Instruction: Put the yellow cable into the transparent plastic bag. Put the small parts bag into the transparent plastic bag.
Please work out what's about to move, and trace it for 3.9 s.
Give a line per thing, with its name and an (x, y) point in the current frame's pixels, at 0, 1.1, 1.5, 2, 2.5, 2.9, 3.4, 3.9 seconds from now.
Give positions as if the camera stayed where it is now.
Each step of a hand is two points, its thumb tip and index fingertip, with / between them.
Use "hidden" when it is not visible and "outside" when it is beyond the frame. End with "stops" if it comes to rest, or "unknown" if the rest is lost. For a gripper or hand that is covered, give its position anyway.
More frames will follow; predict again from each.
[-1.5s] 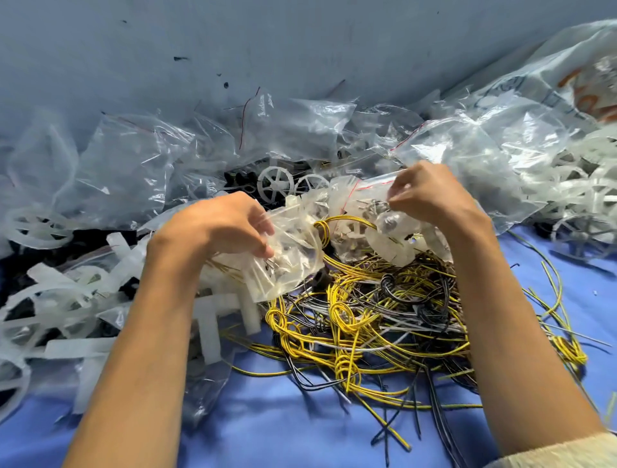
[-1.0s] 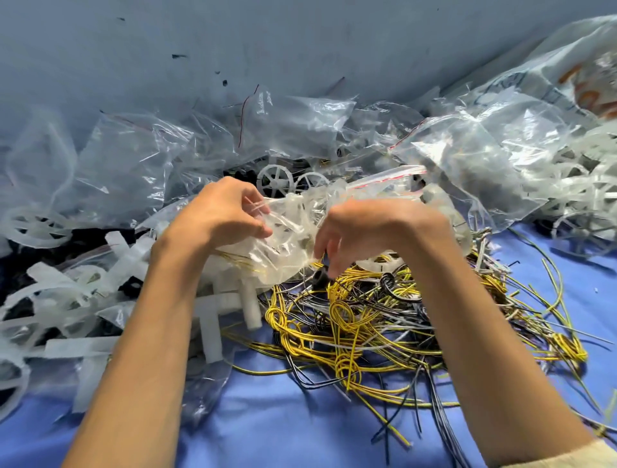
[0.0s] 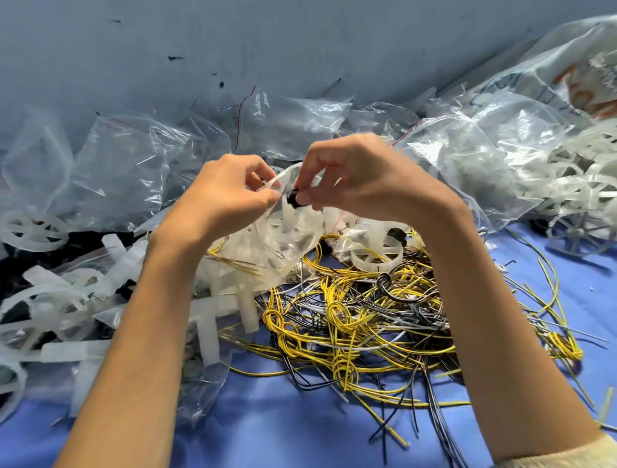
large clear bag of white parts and yellow cable: (275, 236) (284, 232) (288, 247) (281, 261) (284, 257) (286, 258) (287, 252) (282, 255)
small clear bag of metal parts: hidden (371, 198) (369, 176) (346, 192) (329, 173) (353, 149) (354, 139) (355, 195)
left hand: (279, 191)/(283, 186) (293, 184)/(287, 177) (330, 170)/(318, 157) (364, 181)/(341, 197) (336, 132)/(326, 160) (332, 186)/(332, 165) (347, 161)/(335, 166) (318, 171)/(322, 161)
right hand: (296, 199)/(301, 192) (361, 206)/(370, 210) (374, 112)/(385, 152) (341, 116)/(354, 144) (308, 200)/(321, 201) (340, 171)/(341, 176) (339, 164)/(330, 148) (325, 148)/(331, 72)

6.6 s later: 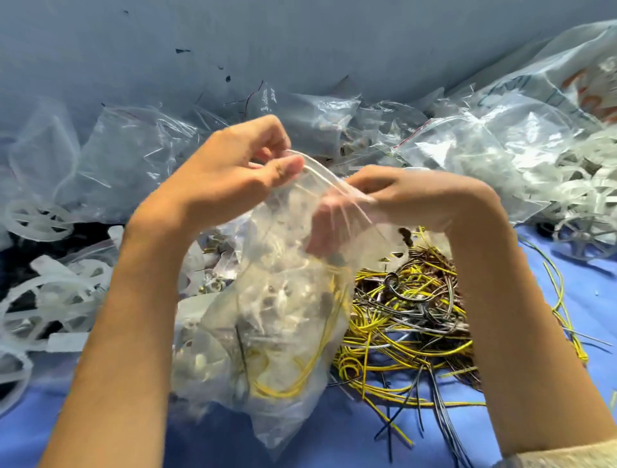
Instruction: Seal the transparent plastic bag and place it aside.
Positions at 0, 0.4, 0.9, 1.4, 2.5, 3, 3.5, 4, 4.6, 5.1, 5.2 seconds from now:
large clear bag of white parts and yellow cable: (284, 304) (301, 309) (315, 284) (311, 285) (321, 300) stops
left hand: (303, 160)/(287, 169) (288, 178)/(267, 208) (264, 149)/(248, 176) (291, 233)/(270, 251) (257, 204)/(244, 210) (257, 189)/(253, 200) (264, 193)/(262, 205) (246, 193)/(247, 210) (250, 204)/(250, 214) (262, 195)/(263, 200) (264, 196)/(267, 200)
right hand: (320, 205)/(321, 240) (369, 236)/(378, 241) (369, 185)/(366, 166) (362, 216)/(358, 222) (370, 177)/(376, 190) (381, 183)/(380, 197) (367, 182)/(366, 193) (365, 182)/(366, 193) (359, 189)/(358, 199) (355, 188)/(352, 198) (355, 189)/(352, 198)

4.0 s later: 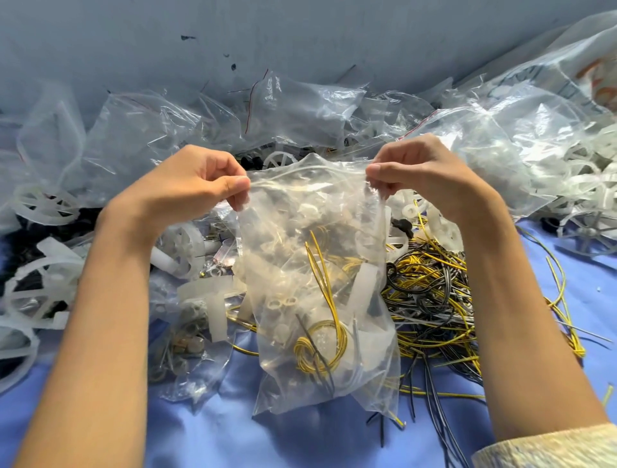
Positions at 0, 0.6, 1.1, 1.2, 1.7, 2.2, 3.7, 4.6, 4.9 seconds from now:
large clear bag of white parts and yellow cable: (316, 285) (317, 287) (319, 286) (318, 287) (318, 290) (321, 292) stops
left hand: (246, 181)/(247, 197) (250, 191)/(250, 202) (262, 182)/(263, 187) (264, 184)/(267, 187) (271, 184)/(272, 190) (285, 186)/(284, 190) (304, 186)/(303, 185) (304, 197)/(308, 196) (295, 197)/(305, 192)
right hand: (365, 171)/(365, 182) (359, 178)/(357, 188) (355, 177)/(351, 187) (355, 178)/(352, 187) (348, 183)/(346, 194) (345, 185)/(342, 192) (328, 187)/(327, 188) (311, 191)/(315, 198) (320, 188)/(320, 195)

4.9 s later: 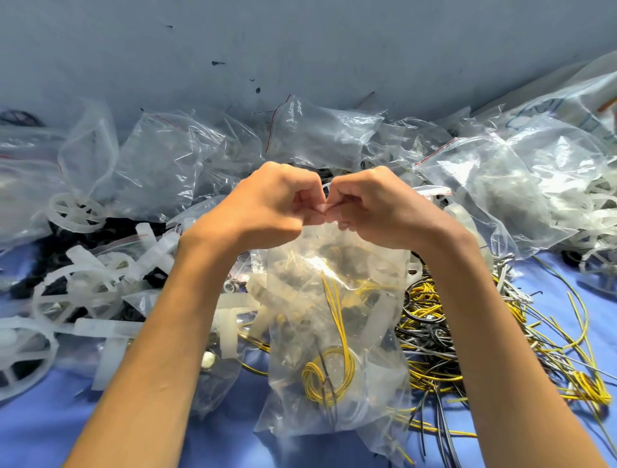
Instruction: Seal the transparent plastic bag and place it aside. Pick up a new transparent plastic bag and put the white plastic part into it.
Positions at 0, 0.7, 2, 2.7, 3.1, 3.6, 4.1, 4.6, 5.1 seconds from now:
large clear bag of white parts and yellow cable: (333, 320) (352, 329) (353, 327) (341, 202) (436, 179) (547, 176) (569, 221) (571, 263) (571, 263)
left hand: (312, 219)/(322, 216) (316, 216)/(323, 215) (319, 214)/(316, 218) (289, 127)/(284, 138) (309, 130)/(287, 122) (316, 142)/(306, 134) (318, 147)/(312, 138) (326, 152)/(320, 142) (322, 148)/(320, 141)
right hand: (336, 211)/(337, 219) (329, 213)/(334, 220) (333, 204)/(337, 219) (348, 207)/(349, 144) (392, 159)/(396, 140) (536, 180)/(569, 173) (465, 215)/(482, 227) (458, 202)/(478, 233) (476, 229)/(473, 224)

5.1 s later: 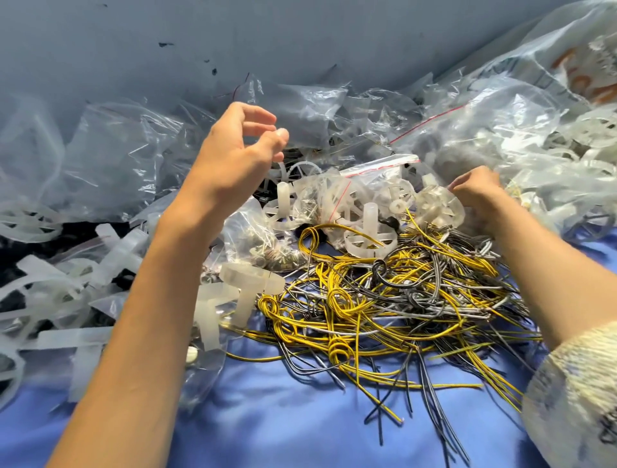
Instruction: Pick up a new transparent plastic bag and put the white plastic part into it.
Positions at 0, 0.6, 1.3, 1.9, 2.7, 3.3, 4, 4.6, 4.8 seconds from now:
clear zip bag with red strip: (458, 150) (273, 150) (310, 171) (295, 116) (303, 179) (307, 183) (308, 184) (323, 183) (324, 188)
white plastic wheel with stem: (370, 238) (370, 238) (370, 238) (370, 238) (370, 238) (382, 200) (323, 190) (324, 192) (325, 195)
left hand: (282, 125)/(279, 117) (256, 84)/(263, 101) (283, 150)/(307, 145) (242, 143)/(262, 84) (249, 193)/(274, 128) (259, 184)/(283, 138) (276, 196)/(324, 132) (282, 182)/(340, 117) (284, 177)/(342, 115)
right hand: (447, 195)/(444, 191) (353, 164)/(326, 174) (323, 158)/(320, 141) (326, 159)/(321, 141) (359, 202)/(365, 186) (371, 178)/(362, 175) (331, 164)/(313, 147) (318, 158)/(323, 147) (315, 159)/(322, 154)

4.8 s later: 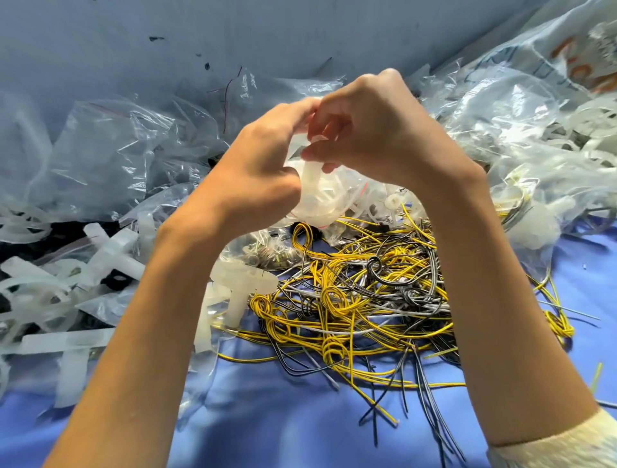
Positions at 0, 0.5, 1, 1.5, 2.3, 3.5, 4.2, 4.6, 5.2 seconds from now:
clear zip bag with red strip: (308, 181) (298, 146) (292, 157) (284, 168) (279, 159) (290, 177) (283, 164) (299, 137) (292, 155)
white plastic wheel with stem: (314, 190) (297, 177) (282, 187) (276, 191) hidden hidden hidden hidden hidden
white plastic wheel with stem: (244, 280) (244, 280) (244, 280) (235, 278) (236, 261) (301, 159) (276, 150) (280, 162) (287, 150)
left hand: (273, 172)/(332, 106) (254, 161)/(292, 99) (254, 173)/(276, 130) (244, 174)/(267, 137) (239, 173)/(260, 137) (243, 178)/(291, 123) (241, 153)/(292, 89) (248, 155)/(303, 95) (258, 148)/(314, 101)
right hand: (305, 152)/(312, 148) (297, 184)/(285, 160) (267, 261)/(268, 261) (245, 298)/(246, 279) (252, 244)/(251, 247) (313, 158)/(306, 145) (284, 135)/(281, 108) (272, 201)/(251, 166) (287, 182)/(275, 177)

